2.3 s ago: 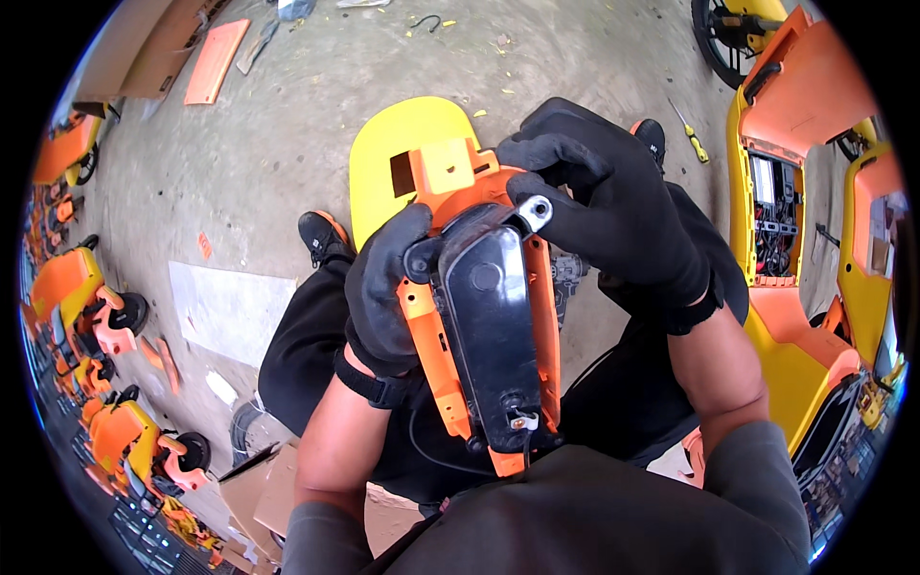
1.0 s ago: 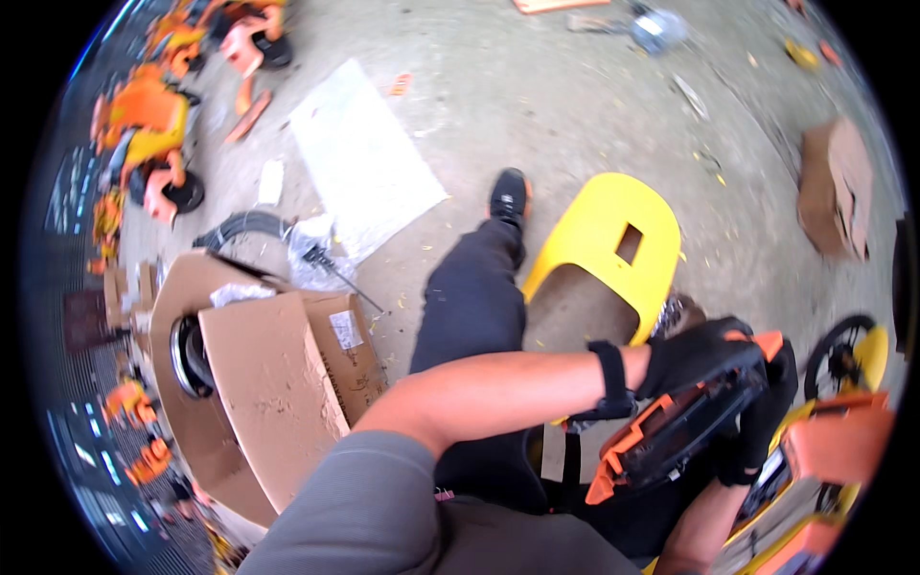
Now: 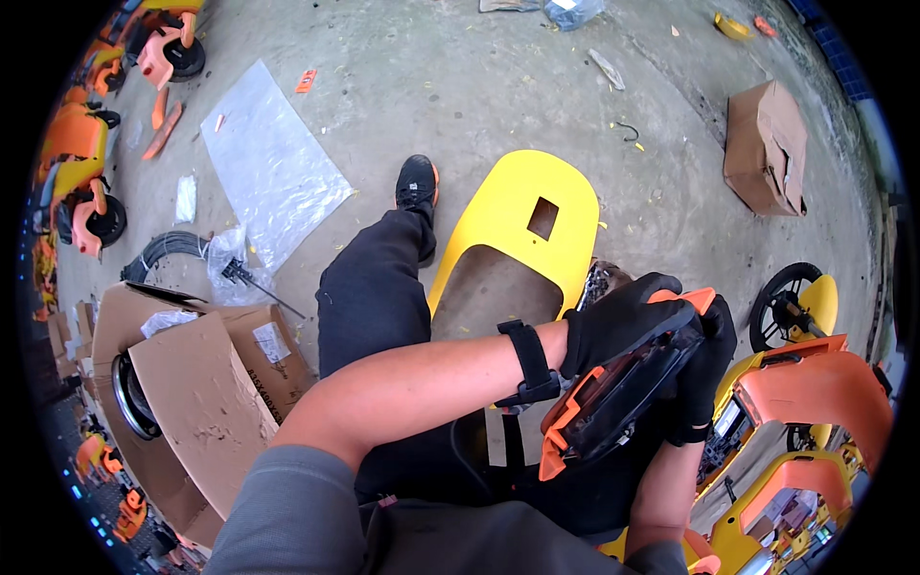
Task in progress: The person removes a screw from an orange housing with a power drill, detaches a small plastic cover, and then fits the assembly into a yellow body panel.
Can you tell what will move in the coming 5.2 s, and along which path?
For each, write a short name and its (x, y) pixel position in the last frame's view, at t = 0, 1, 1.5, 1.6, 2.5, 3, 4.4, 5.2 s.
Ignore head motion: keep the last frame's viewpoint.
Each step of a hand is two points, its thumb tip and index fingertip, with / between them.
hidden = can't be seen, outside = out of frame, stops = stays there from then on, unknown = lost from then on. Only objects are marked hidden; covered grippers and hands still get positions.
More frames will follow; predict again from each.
orange housing with black lamp unit: (627, 385) (627, 386) (627, 385) (626, 385) (626, 385) (625, 384) (616, 373) (607, 373)
left hand: (682, 318)/(683, 296) (680, 315)/(684, 297) (681, 316)/(684, 298) (680, 317)/(683, 297) (679, 313)/(685, 298) (680, 310)/(684, 301) (661, 317)/(671, 309) (638, 297)/(652, 289)
right hand: (681, 314)/(686, 310) (681, 312)/(685, 309) (680, 312)/(684, 307) (679, 312)/(684, 307) (680, 312)/(684, 307) (679, 313)/(683, 307) (664, 312)/(675, 309) (657, 309)/(668, 312)

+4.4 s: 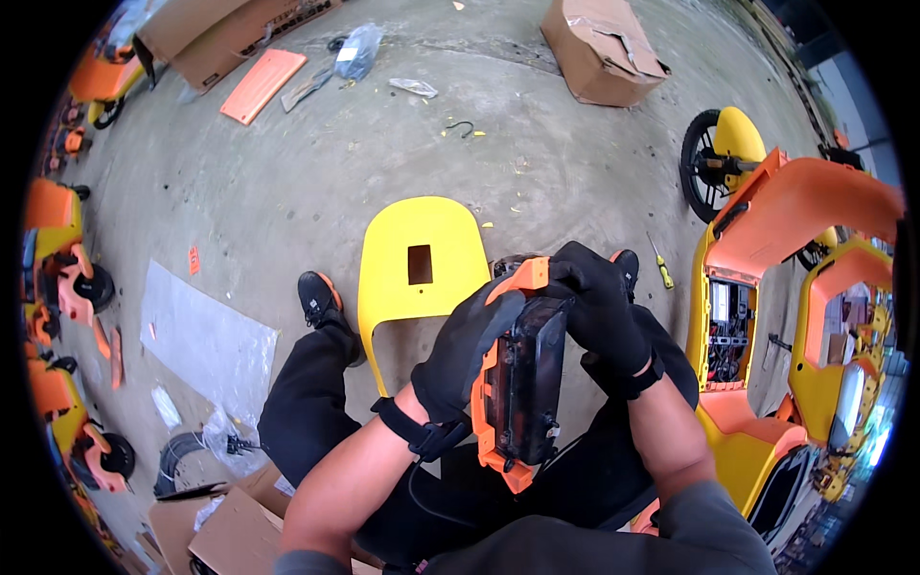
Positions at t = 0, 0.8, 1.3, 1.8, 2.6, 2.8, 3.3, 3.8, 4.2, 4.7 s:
orange housing with black lamp unit: (520, 377) (510, 383) (504, 382) (502, 383) stops
left hand: (518, 309)/(537, 287) (490, 303)/(512, 280) (485, 313)/(504, 293) (464, 299)/(499, 293) (473, 304)/(499, 294) (474, 306)/(500, 292) (448, 294)/(495, 295) stops
right hand: (541, 290)/(549, 280) (526, 294)/(540, 289) (524, 296)/(538, 287) (519, 295)/(533, 290) (519, 299)/(535, 289) (523, 298)/(538, 289) (533, 300)/(518, 276) (535, 295)/(512, 279) (534, 293)/(512, 277) (538, 284)/(520, 272)

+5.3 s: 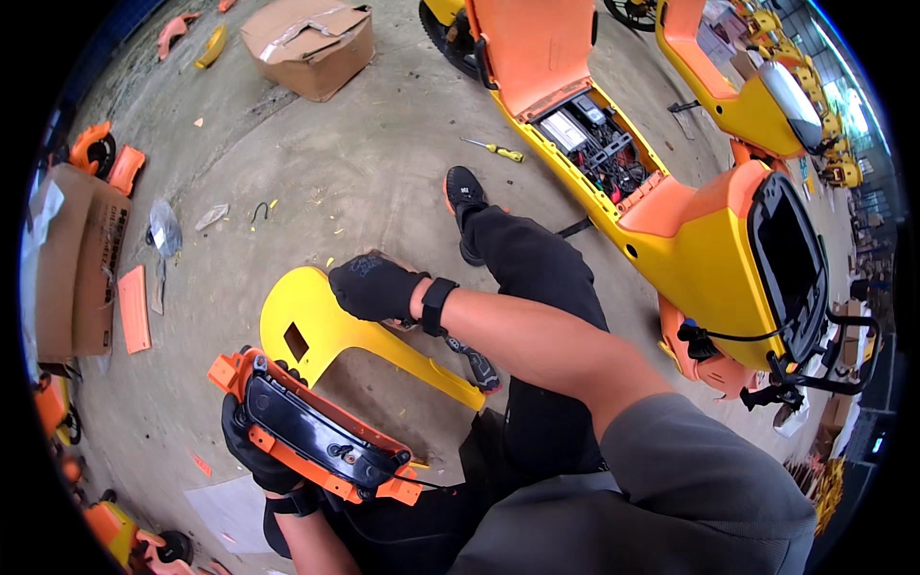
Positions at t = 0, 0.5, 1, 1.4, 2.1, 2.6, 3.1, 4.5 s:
orange housing with black lamp unit: (316, 434) (325, 456) (336, 486) (335, 475) (341, 451) (363, 424) (377, 466) (300, 441)
left hand: (240, 406)/(258, 365) (265, 441)/(262, 397) (299, 456)/(257, 437) (264, 467)/(267, 413) (280, 415)/(291, 391) (286, 387)/(313, 362) (302, 446)/(316, 404) (226, 411)/(259, 361)
right hand: (344, 297)/(344, 293) (292, 279)/(298, 275) (289, 375)/(310, 373) (739, 160)/(705, 152) (539, 258)/(541, 257) (533, 250)/(537, 246) (400, 264)/(369, 239) (252, 345)/(231, 334)

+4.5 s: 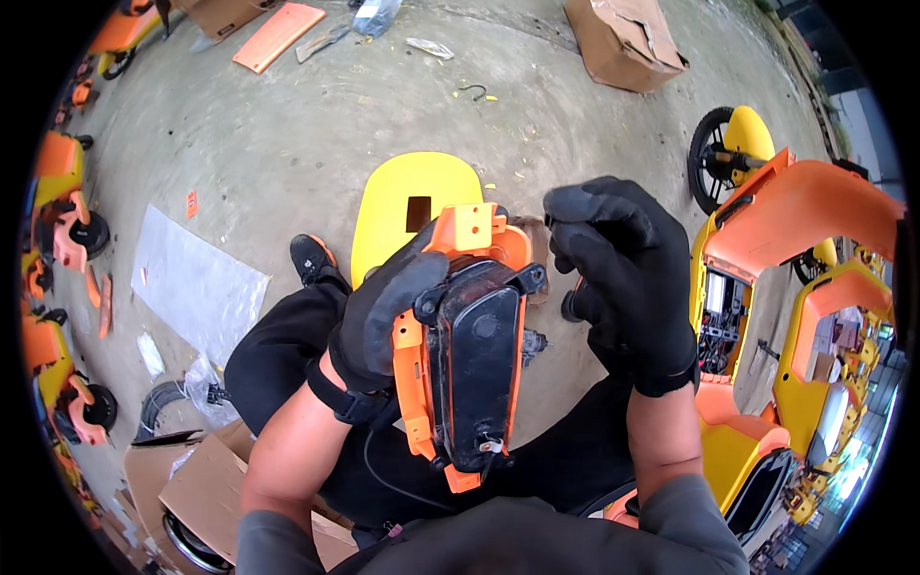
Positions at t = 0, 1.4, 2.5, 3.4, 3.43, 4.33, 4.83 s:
orange housing with black lamp unit: (467, 345) (473, 347) (485, 353) stops
left hand: (426, 242)/(482, 229) (446, 303)/(451, 248) (458, 321)/(463, 264) (464, 332)/(454, 252) (463, 331)/(454, 251) (461, 320)/(463, 257) (454, 296)/(481, 252)

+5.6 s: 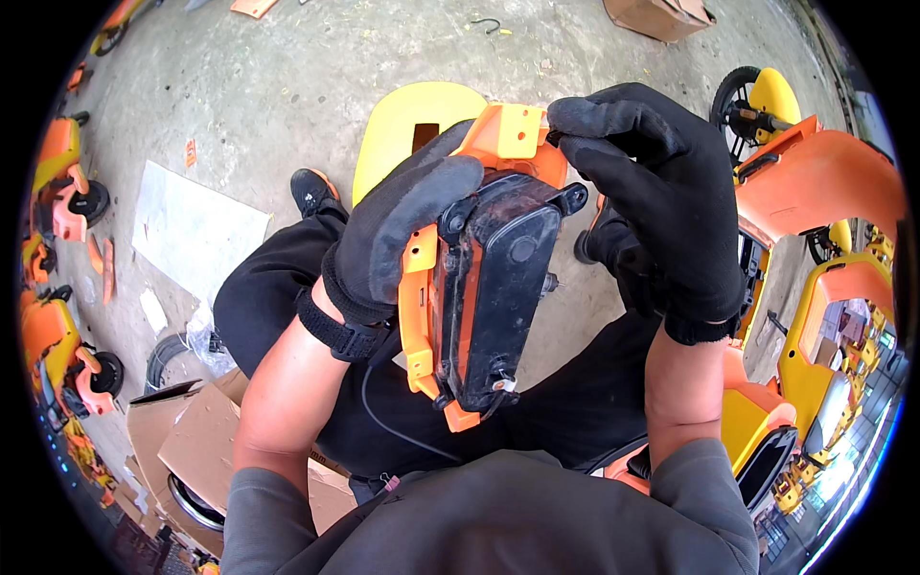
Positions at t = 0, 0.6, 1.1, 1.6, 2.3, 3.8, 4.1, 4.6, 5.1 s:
orange housing with black lamp unit: (487, 275) (483, 275) (480, 271) (443, 278) (464, 264) (472, 275) stops
small black clip: (553, 138) (545, 139) (544, 127) (533, 121) hidden hidden hidden hidden hidden
left hand: (434, 165)/(506, 140) (468, 236)/(494, 171) (481, 237)/(497, 159) (360, 162)/(451, 167) (374, 158)/(458, 151) (435, 219)/(452, 164) (441, 228)/(455, 162) (416, 187)/(472, 155) (458, 227)/(475, 150)
right hand: (582, 153)/(567, 124) (570, 153)/(556, 124) (567, 139)/(550, 108) (564, 140)/(544, 97) (563, 148)/(539, 113) (520, 161)/(544, 139) (516, 163)/(546, 143) (520, 154)/(541, 139) (517, 155)/(534, 137)

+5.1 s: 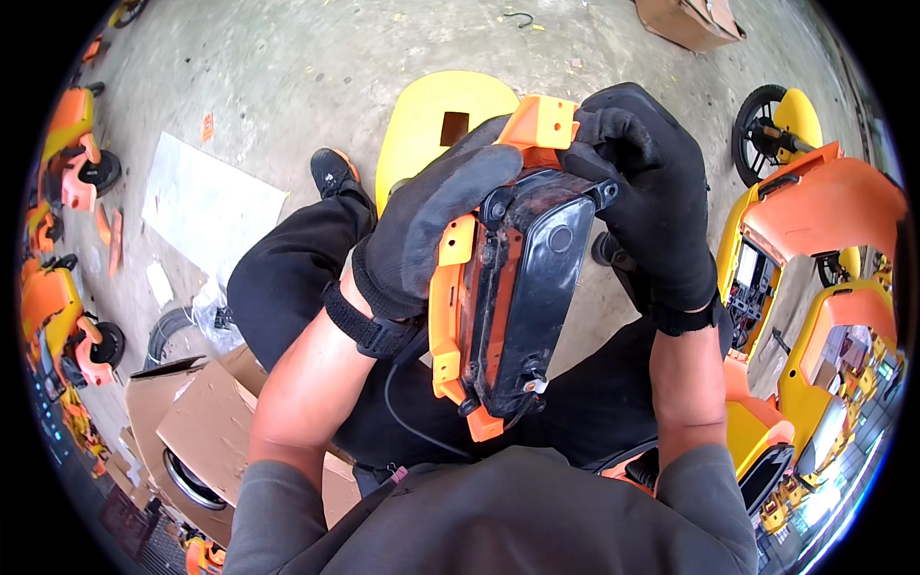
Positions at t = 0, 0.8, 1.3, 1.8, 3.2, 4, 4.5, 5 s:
small black clip: hidden hidden (584, 119) (581, 130) (586, 146) (580, 136) (590, 137) (600, 137)
left hand: (504, 219)/(521, 142) (511, 241)/(523, 161) (494, 226)/(502, 148) (499, 239)/(508, 161) (485, 190)/(516, 151) (509, 234)/(540, 169) (519, 237)/(536, 160) (520, 231)/(539, 156)
right hand: (564, 152)/(582, 137) (580, 158)/(577, 137) (603, 138)/(584, 104) (603, 144)/(591, 105) (611, 156)/(598, 141) (604, 149)/(590, 134) (610, 138)/(592, 122) (624, 147)/(606, 122)

